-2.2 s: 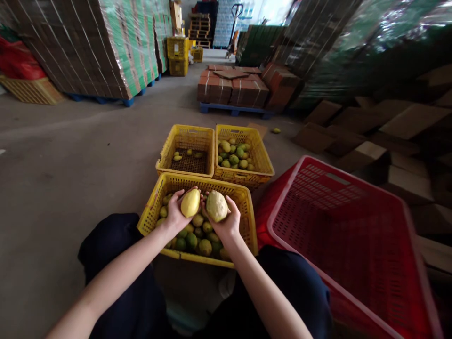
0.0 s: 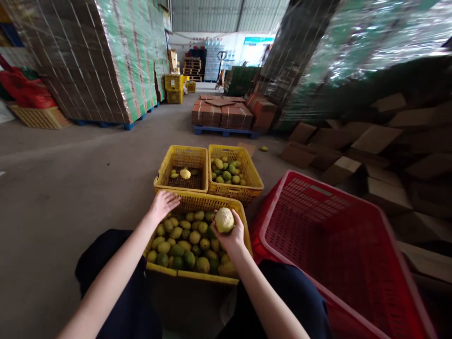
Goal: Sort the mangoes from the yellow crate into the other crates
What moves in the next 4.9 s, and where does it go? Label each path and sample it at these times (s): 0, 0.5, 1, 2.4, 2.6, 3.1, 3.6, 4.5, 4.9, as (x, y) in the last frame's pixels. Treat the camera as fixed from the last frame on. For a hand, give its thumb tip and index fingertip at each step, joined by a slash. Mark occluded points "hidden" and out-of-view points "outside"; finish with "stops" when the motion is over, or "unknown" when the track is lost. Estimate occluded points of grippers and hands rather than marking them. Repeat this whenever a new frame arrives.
pale bumpy mango: (224, 220) (211, 229) (214, 225) hidden hidden hidden hidden hidden hidden
large wrinkled yellow mango: hidden hidden hidden hidden hidden (257, 227) (251, 237) (240, 232) (219, 218)
round green mango: hidden hidden hidden (177, 257) (177, 257) (177, 257) (177, 257) (177, 257) (195, 208)
left hand: (169, 192)/(176, 191) (186, 206)/(190, 210) (186, 217)/(186, 220) (167, 254)/(166, 260) (167, 252)/(166, 258) (169, 251)/(168, 255) unknown
right hand: (229, 211)/(224, 210) (215, 216)/(211, 220) (220, 211)/(220, 209) unknown

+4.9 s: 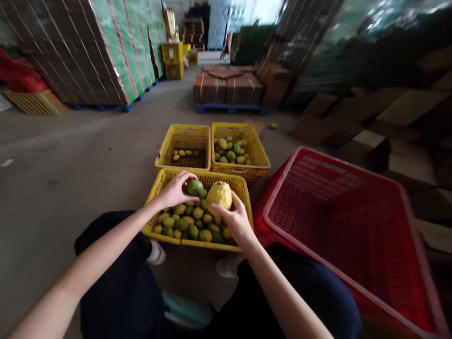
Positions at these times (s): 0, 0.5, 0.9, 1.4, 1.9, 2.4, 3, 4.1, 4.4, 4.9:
large wrinkled yellow mango: (219, 197) (207, 182) (213, 185) (216, 184) (214, 185) (212, 184) (214, 193) (215, 188) stops
round green mango: (195, 188) (190, 178) (191, 185) (196, 190) (192, 182) (193, 177) (188, 190) (190, 180) (195, 184) (197, 184)
left hand: (198, 200)/(196, 182) (194, 182)/(192, 170) (200, 192)/(189, 174) (205, 199)/(200, 181) (199, 192)/(193, 173) (192, 183)/(187, 170) (187, 175)/(197, 184) (193, 188)/(185, 172) (195, 194)/(194, 176) (194, 193)/(192, 174)
right hand: (211, 205)/(219, 190) (197, 187)/(208, 177) (200, 193)/(212, 178) (203, 192)/(215, 177) (202, 192)/(220, 174) (202, 194)/(219, 177) (219, 180)/(210, 184) (207, 195)/(216, 174) (209, 198)/(219, 178) (207, 200)/(223, 180)

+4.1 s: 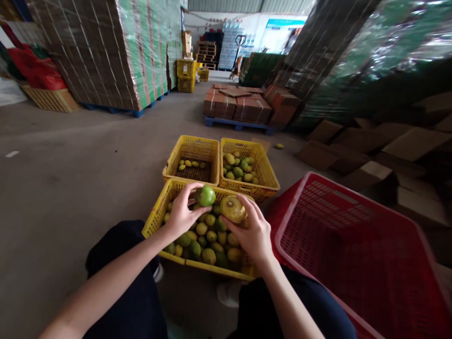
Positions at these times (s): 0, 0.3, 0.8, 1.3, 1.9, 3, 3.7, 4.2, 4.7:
large wrinkled yellow mango: (232, 209) (233, 210) (234, 212) (215, 223) (224, 221) (230, 225) (235, 218) (230, 223) (238, 221)
round green mango: (205, 196) (210, 202) (211, 202) (192, 202) (195, 205) (199, 208) (204, 201) (201, 199) (191, 194)
left hand: (210, 207)/(203, 188) (212, 214)/(213, 194) (213, 214)/(210, 192) (191, 195)/(200, 200) (197, 194)/(206, 201) (198, 199)/(212, 212) (218, 215)/(211, 198) (216, 211)/(208, 197) (193, 184)/(197, 189)
right hand: (223, 215)/(235, 194) (225, 219)/(239, 200) (224, 222)/(241, 202) (219, 214)/(213, 212) (223, 214)/(223, 206) (238, 213)/(230, 214) (221, 222)/(239, 206) (239, 210)/(234, 208) (247, 208)/(241, 211)

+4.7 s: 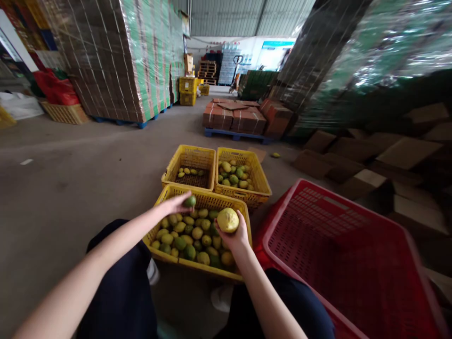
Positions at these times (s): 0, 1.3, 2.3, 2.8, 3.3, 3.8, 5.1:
large wrinkled yellow mango: (227, 220) (240, 177) hidden hidden hidden hidden hidden
round green mango: (189, 201) (201, 172) stops
large yellow-green mango: hidden hidden (198, 235) (198, 235) (193, 241) (200, 225) (241, 251)
left hand: (187, 187)/(191, 192) (180, 225)/(177, 220) (204, 226)/(205, 222) (204, 237)/(209, 231) (193, 236)/(192, 229) (205, 228)/(205, 217) (198, 231)/(197, 223)
right hand: (235, 209)/(230, 212) (245, 186)/(242, 187) (252, 209)/(245, 203) (251, 206)/(245, 201) (249, 208)/(244, 203) (245, 206)/(240, 205) (241, 217)/(234, 226)

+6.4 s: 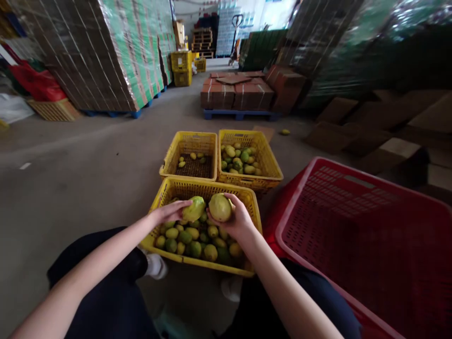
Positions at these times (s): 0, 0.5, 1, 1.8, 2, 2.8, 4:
large yellow-green mango: (220, 208) (248, 213) (275, 208) (251, 201) (241, 201) (239, 201) (228, 211)
oval lime-yellow mango: (194, 209) (183, 243) stops
left hand: (193, 200)/(200, 208) (179, 241)/(177, 237) (189, 214)/(190, 213) (198, 212)/(195, 209) (198, 193)/(199, 194) (202, 208)/(199, 194) (209, 221)/(203, 196)
right hand: (224, 194)/(220, 196) (252, 203)/(248, 201) (279, 199)/(274, 199) (254, 190)/(250, 192) (241, 192)/(239, 191) (222, 210)/(235, 190) (210, 218)/(223, 198)

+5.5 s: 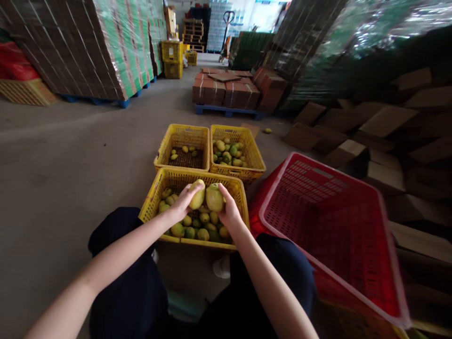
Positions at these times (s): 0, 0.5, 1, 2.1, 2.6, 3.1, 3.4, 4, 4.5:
large yellow-green mango: (215, 198) (216, 190) (214, 191) (214, 192) (202, 180) (198, 176) (182, 174) (187, 179) (186, 178)
elongated yellow mango: (197, 195) (191, 188) (196, 188) (186, 175) (194, 186) (192, 191) (201, 185) (206, 183) (205, 182)
left hand: (204, 184)/(203, 184) (190, 170)/(200, 178) (194, 173)/(202, 183) (182, 166)/(191, 165) (189, 175)/(196, 172) (185, 168)/(200, 171) (174, 163)/(184, 164) (178, 163)/(186, 169) (181, 171)/(186, 171)
right hand: (218, 182)/(213, 187) (225, 174)/(214, 180) (222, 178)/(211, 181) (220, 181)/(214, 182) (197, 182)/(203, 171) (185, 195)/(193, 179) (193, 191)/(201, 176) (198, 189)/(206, 177) (209, 178)/(208, 178)

